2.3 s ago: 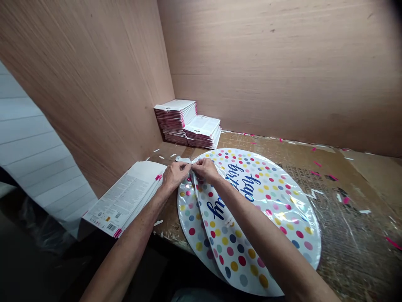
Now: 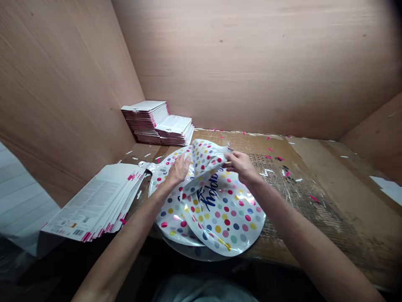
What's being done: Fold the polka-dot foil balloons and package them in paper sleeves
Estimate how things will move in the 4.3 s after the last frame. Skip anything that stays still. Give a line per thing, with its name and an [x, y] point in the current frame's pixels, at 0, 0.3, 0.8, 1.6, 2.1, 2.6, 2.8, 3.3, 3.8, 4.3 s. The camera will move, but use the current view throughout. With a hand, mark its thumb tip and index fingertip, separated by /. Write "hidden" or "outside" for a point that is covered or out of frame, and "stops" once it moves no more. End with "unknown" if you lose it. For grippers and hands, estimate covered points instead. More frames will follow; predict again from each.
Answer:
polka-dot foil birthday balloon: [221, 200] [221, 200] [214, 204] [222, 192] [215, 187] [221, 198] [221, 199] [218, 198] [212, 196] [221, 180]
left hand: [189, 154]/[189, 155] [193, 203]/[189, 192] [198, 243]/[193, 224] [232, 227]/[217, 197] [237, 245]/[221, 207] [206, 235]/[194, 210] [198, 220]/[191, 217] [167, 162]/[160, 156] [207, 231]/[201, 242] [228, 193]/[223, 198]
right hand: [223, 156]/[225, 159] [222, 153]/[223, 157] [176, 153]/[177, 156] [233, 153]/[235, 157] [192, 141]/[199, 146] [219, 177]/[218, 166] [221, 172]/[219, 165] [228, 156]/[232, 155] [208, 182]/[205, 176] [235, 216]/[245, 193]

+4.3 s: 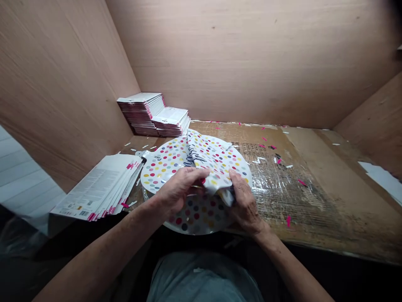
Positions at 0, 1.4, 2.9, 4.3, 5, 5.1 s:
polka-dot foil birthday balloon: [210, 164] [217, 154] hidden [192, 165] [199, 167] [199, 164]
left hand: [215, 173]/[212, 179] [188, 159]/[192, 169] [207, 156]/[201, 154] [184, 174]/[184, 164] [181, 176]/[188, 174] [185, 168]/[187, 167]
right hand: [225, 198]/[233, 175] [225, 148]/[232, 152] unknown

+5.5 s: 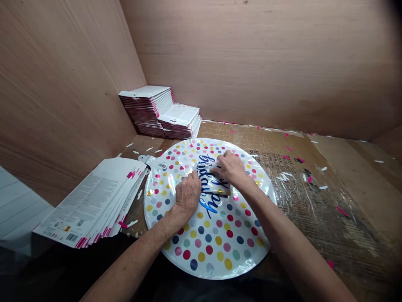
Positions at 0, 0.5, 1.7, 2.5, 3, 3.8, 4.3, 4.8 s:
polka-dot foil birthday balloon: [212, 180] [206, 210] [242, 192] [239, 233] [230, 214] [225, 211] [215, 205] [206, 227]
white paper sleeve: [82, 200] [82, 200] [179, 183] [202, 182] [207, 172] [212, 169] [195, 176] [195, 190]
polka-dot foil birthday balloon: [209, 210] [209, 210] [209, 210] [209, 210] [209, 210] [209, 210] [209, 210] [233, 202]
left hand: [198, 180]/[196, 178] [200, 181]/[199, 174] [165, 193]/[171, 188] [203, 207]/[205, 212] [200, 192]/[200, 197] [210, 193]/[208, 189] [175, 182]/[216, 173] [177, 189]/[217, 188]
right hand: [215, 171]/[219, 165] [202, 194]/[206, 192] [242, 179]/[244, 184] [230, 211]/[239, 218] [227, 193]/[232, 193] [232, 196]/[231, 198] [229, 188]/[230, 187] [269, 179]/[280, 187]

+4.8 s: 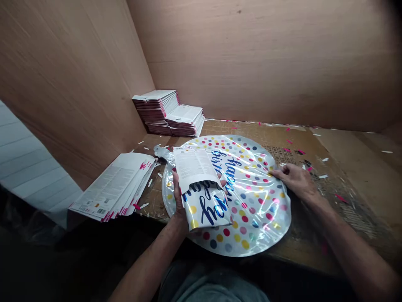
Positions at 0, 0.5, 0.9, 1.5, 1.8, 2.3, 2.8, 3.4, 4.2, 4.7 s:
polka-dot foil birthday balloon: [206, 204] [216, 186] hidden hidden hidden hidden hidden hidden hidden hidden
white paper sleeve: [195, 169] [206, 166] [210, 173] [229, 188] [235, 197] [236, 198] [236, 200] [244, 210] [243, 214] [245, 203]
polka-dot foil birthday balloon: [234, 191] [222, 184] [222, 184] [222, 184] [222, 184] [222, 184] [222, 184] [222, 184] [222, 184] [217, 180]
left hand: [181, 172]/[216, 173] [192, 167]/[215, 160] [195, 171]/[216, 165] [213, 180]/[207, 185] [235, 199]/[238, 188] [235, 201]/[237, 188] [235, 203]/[239, 190] [241, 210]/[245, 196] [242, 222]/[241, 207] [223, 247]/[222, 207]
right hand: [267, 169]/[279, 176] [226, 190]/[219, 188] [222, 193]/[216, 187] [237, 222]/[230, 219] [247, 216]/[242, 212] [239, 215]/[238, 217] [240, 215]/[241, 216] [264, 244]/[273, 256] [257, 252]/[251, 238] [275, 187]/[283, 187]

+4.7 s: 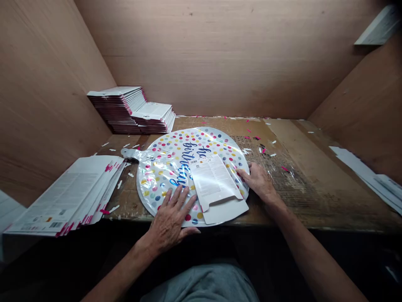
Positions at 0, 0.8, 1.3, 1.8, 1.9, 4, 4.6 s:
white paper sleeve: [217, 188] [213, 181] [207, 190] [203, 186] [207, 187] hidden hidden
polka-dot foil birthday balloon: [192, 172] [194, 163] [194, 163] [194, 163] [194, 163] [201, 172] [209, 183]
left hand: [201, 231]/[198, 195] [220, 217]/[213, 187] [202, 227]/[206, 217] [196, 203]/[193, 201] [196, 204]/[193, 201] [145, 150]/[145, 149] [148, 164]/[146, 162]
right hand: [241, 170]/[248, 170] [224, 217]/[219, 187] [220, 227]/[214, 213] [208, 216]/[210, 196] [211, 228]/[209, 204] [231, 145]/[237, 151] [237, 155]/[246, 159]

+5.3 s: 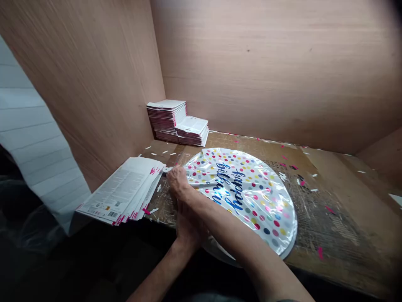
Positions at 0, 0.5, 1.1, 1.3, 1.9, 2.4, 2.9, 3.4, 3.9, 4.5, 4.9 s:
polka-dot foil birthday balloon: [237, 195] [240, 198] [242, 197] [240, 200] [236, 202] [236, 198] [239, 202] [241, 202] [240, 200] [240, 200] [244, 202]
left hand: [210, 214]/[205, 194] [181, 184]/[187, 179] [185, 160]/[183, 165] [183, 163]/[178, 166] [179, 166]/[175, 165] [194, 154]/[193, 152] [187, 168]/[180, 167] [200, 156]/[194, 156] [195, 155]/[195, 153] [196, 150]/[197, 150] [255, 169]/[248, 172]
right hand: [174, 176]/[173, 178] [186, 164]/[185, 169] [196, 156]/[192, 163] [208, 161]/[206, 157] [234, 169]/[235, 162] [233, 168]/[234, 161] [211, 160]/[211, 152] [202, 162]/[204, 151] [201, 160]/[201, 149] [212, 167]/[211, 159] [246, 210]/[246, 192]

